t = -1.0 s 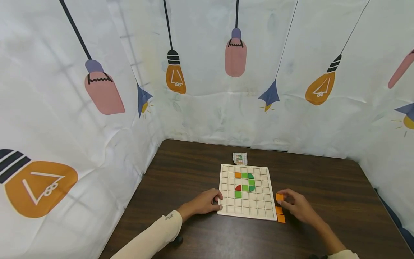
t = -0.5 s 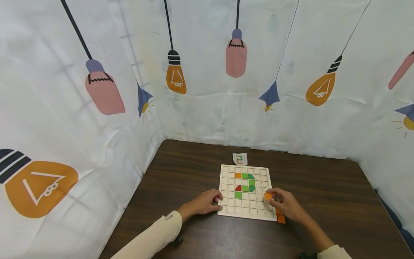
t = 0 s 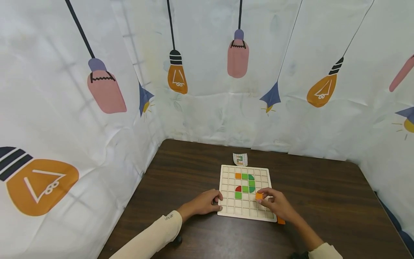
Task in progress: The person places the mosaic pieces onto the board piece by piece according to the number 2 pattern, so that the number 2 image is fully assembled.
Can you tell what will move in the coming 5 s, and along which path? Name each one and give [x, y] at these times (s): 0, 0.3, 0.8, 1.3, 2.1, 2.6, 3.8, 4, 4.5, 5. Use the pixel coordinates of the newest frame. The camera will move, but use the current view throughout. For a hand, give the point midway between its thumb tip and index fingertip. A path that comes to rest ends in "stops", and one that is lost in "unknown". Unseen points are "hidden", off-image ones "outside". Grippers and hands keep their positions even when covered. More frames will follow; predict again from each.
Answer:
orange square mosaic tile: [259, 196] [255, 195] [246, 198] [241, 200] [238, 201] stops
right hand: [253, 200] [249, 198] [240, 201] [235, 203] [232, 205] [232, 205] [232, 206] [235, 206] [259, 215] [273, 224]

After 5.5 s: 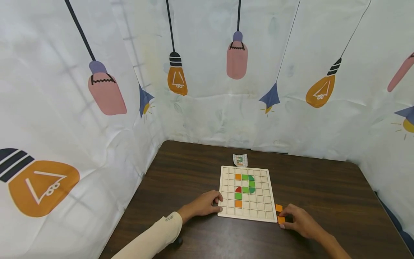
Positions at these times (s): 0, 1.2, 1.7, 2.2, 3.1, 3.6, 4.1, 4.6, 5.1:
orange square mosaic tile: [281, 220] [281, 215] [276, 209] [268, 207] [255, 204] [250, 203] [248, 204] stops
right hand: [275, 224] [275, 218] [270, 212] [262, 210] [250, 208] [244, 207] [241, 207] stops

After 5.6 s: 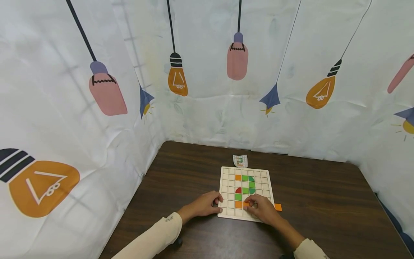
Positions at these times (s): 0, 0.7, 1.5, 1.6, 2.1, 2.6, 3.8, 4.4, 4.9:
orange square mosaic tile: [278, 207] [278, 207] [278, 207] [278, 207] [278, 207] [278, 207] [280, 204] [279, 200] [271, 199]
right hand: [239, 208] [239, 207] [263, 206] [266, 206] [272, 209] [272, 208] [274, 206] [272, 202] [265, 202]

